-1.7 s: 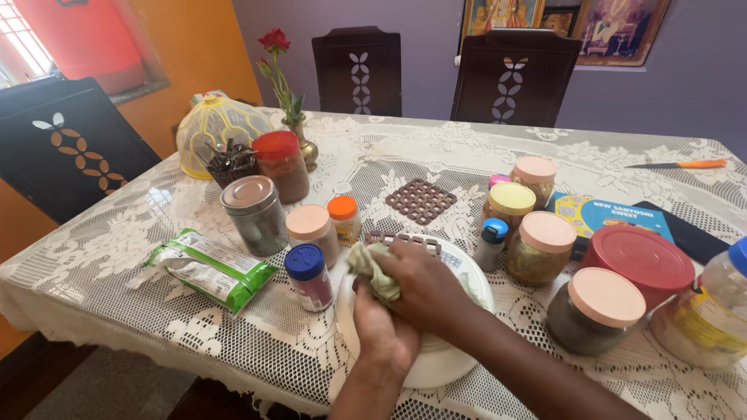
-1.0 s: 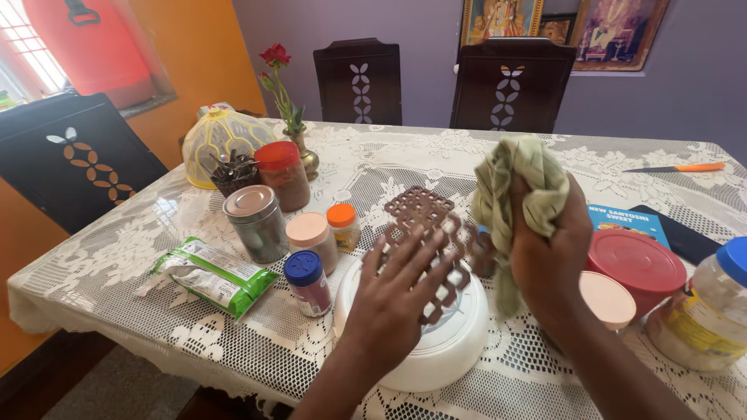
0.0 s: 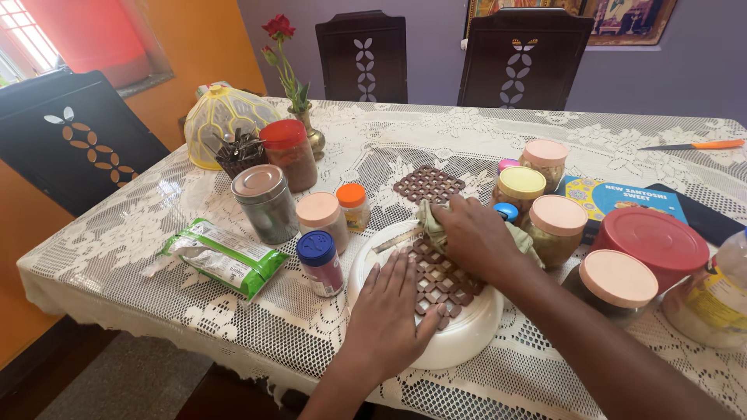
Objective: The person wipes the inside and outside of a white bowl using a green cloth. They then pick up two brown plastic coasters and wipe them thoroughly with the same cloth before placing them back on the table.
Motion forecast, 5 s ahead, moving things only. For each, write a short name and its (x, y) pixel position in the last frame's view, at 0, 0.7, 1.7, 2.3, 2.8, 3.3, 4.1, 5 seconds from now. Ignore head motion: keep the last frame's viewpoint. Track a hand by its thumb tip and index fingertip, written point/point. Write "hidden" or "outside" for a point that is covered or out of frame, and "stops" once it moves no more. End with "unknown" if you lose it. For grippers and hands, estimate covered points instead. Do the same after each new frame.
green cloth: (441, 224) (407, 260) (506, 225) (411, 252) (437, 248) (488, 253) (524, 227) (521, 266)
brown lattice coaster: (438, 282) (430, 303) (426, 262) (419, 325) (444, 331) (416, 284) (446, 303) (410, 253)
left hand: (437, 309)/(404, 259) (440, 315)/(409, 264) (420, 279)/(426, 258) (400, 273)/(409, 255) (436, 286)/(440, 279) (381, 256)/(403, 251) (403, 272)/(430, 261) (356, 248)/(373, 236)
right hand: (445, 229)/(432, 206) (416, 265)/(406, 250) (479, 227)/(478, 213) (424, 312)/(415, 250) (436, 270)/(439, 232) (481, 268)/(492, 216) (504, 236)/(508, 233) (537, 235)/(506, 232)

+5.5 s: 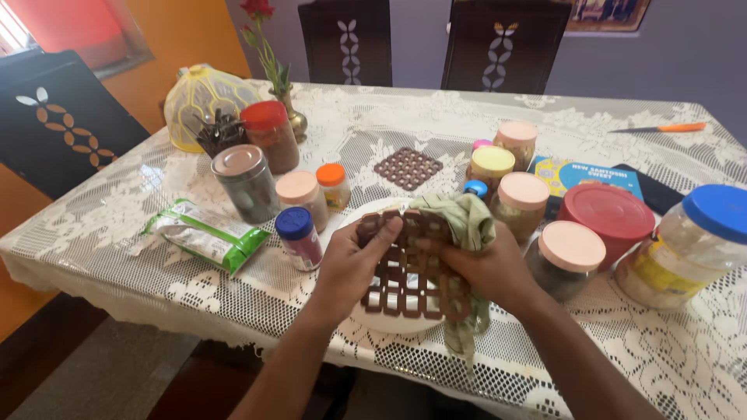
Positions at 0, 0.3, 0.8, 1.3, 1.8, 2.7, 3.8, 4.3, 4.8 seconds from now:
green cloth: (465, 233) (526, 219) (421, 225) (503, 237) (483, 245) (406, 254) (481, 264) stops
brown lattice coaster: (409, 266) (384, 248) (382, 250) (439, 243) (421, 288) (369, 263) (399, 155) (341, 130) (344, 156)
left hand: (397, 227)/(410, 224) (354, 224)/(369, 228) (351, 236)/(380, 217) (387, 252)/(402, 241) (403, 260)/(417, 255) (365, 254)/(389, 239) (351, 128)/(373, 152) (319, 114)/(319, 122) (326, 150)/(323, 150)
right hand: (429, 250)/(431, 224) (507, 203)/(505, 201) (426, 269)/(437, 239) (470, 241)/(469, 221) (463, 249)/(464, 232) (408, 319)/(405, 260) (421, 149)/(418, 141) (366, 120)/(369, 116) (361, 144)/(366, 140)

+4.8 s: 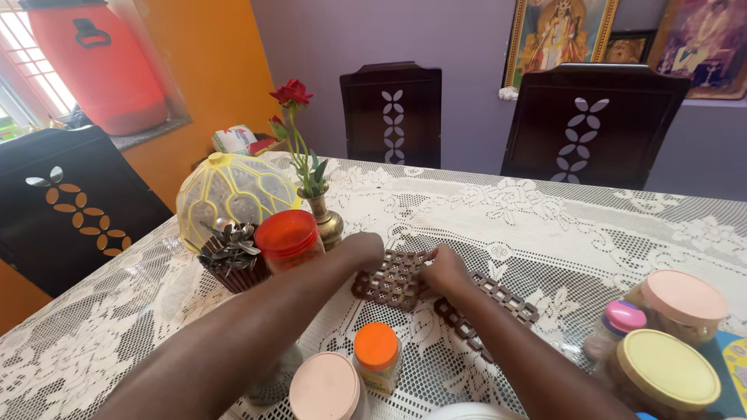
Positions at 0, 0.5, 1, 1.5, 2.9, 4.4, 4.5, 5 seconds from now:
brown lattice coaster: (394, 278) (394, 292) (404, 326) (404, 326) hidden hidden hidden hidden
wide white bowl: (473, 414) (473, 414) (473, 414) outside (414, 246) (389, 260) stops
left hand: (370, 266)/(367, 264) (389, 265)/(388, 240) outside outside (378, 252)/(339, 227) outside outside outside
right hand: (421, 273)/(427, 265) (427, 285)/(439, 255) outside/(541, 402) outside (460, 277)/(479, 262) outside outside outside

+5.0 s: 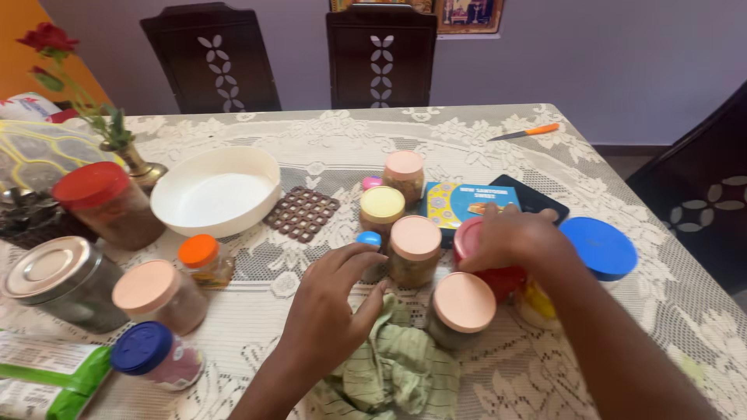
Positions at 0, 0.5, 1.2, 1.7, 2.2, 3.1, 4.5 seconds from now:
green cloth: (391, 367) (391, 367) (391, 367) (391, 367) (391, 367) (385, 369) (382, 389)
red plastic lidded container: (488, 257) (356, 250) (205, 161) (184, 187) (182, 193) (196, 195) (196, 195)
dark jar with pink lid: (460, 312) (460, 312) (460, 312) (460, 312) (460, 312) (460, 312) (452, 296)
left hand: (380, 292)/(379, 260) (360, 332)/(308, 206) (225, 226)/(154, 210) (226, 234)/(189, 220) (233, 236)/(197, 219) (369, 310)/(364, 293) (381, 325)/(372, 326)
right hand: (461, 275)/(493, 207) (363, 294)/(317, 183) (186, 192)/(198, 109) (166, 205)/(169, 155) (169, 193)/(182, 137) (454, 290)/(465, 241) (422, 312)/(467, 263)

